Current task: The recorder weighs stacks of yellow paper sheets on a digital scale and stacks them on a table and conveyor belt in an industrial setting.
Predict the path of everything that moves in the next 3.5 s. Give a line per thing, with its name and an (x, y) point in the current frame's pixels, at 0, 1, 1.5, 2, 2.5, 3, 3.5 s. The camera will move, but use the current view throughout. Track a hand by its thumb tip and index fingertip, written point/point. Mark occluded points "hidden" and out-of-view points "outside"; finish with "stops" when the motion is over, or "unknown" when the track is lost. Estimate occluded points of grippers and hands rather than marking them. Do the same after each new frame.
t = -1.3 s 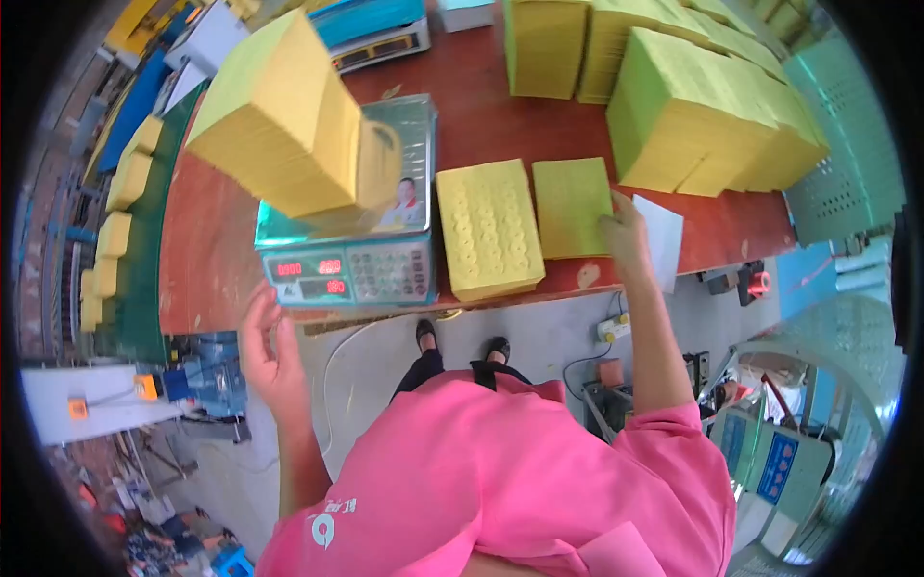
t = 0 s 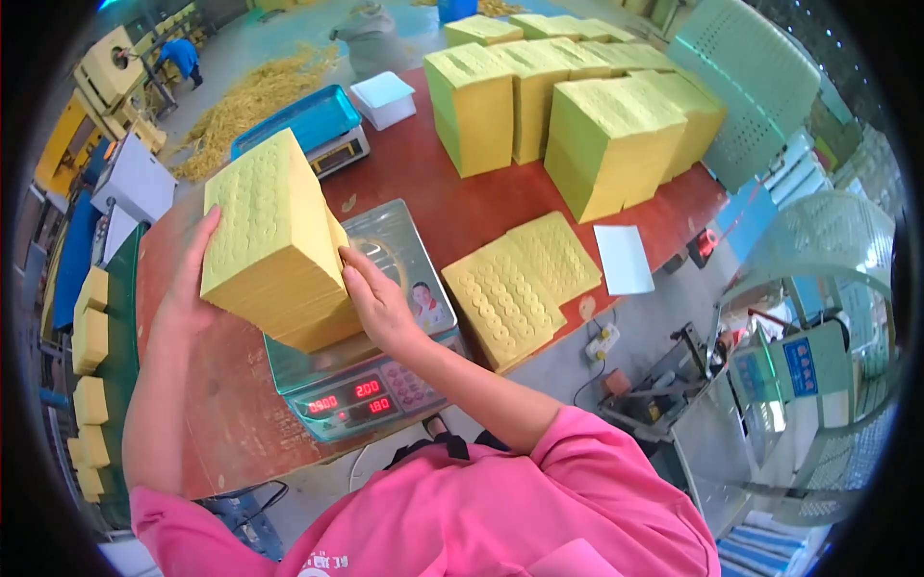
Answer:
tall stack of yellow paper sheets: (277, 242) (335, 280) (324, 289) (329, 276) (411, 207) (493, 142) (510, 150)
left hand: (207, 212)/(244, 216) (248, 238)/(282, 240) (237, 253)/(268, 252) (254, 237)/(284, 241) (315, 184)/(352, 179) (453, 110)/(467, 127) (494, 122)/(499, 141)
right hand: (344, 277)/(344, 255) (562, 243)/(570, 217) (566, 267)/(568, 240) (436, 365)/(415, 360) (512, 268)/(495, 258) (551, 180)/(531, 182) (568, 191)/(557, 193)

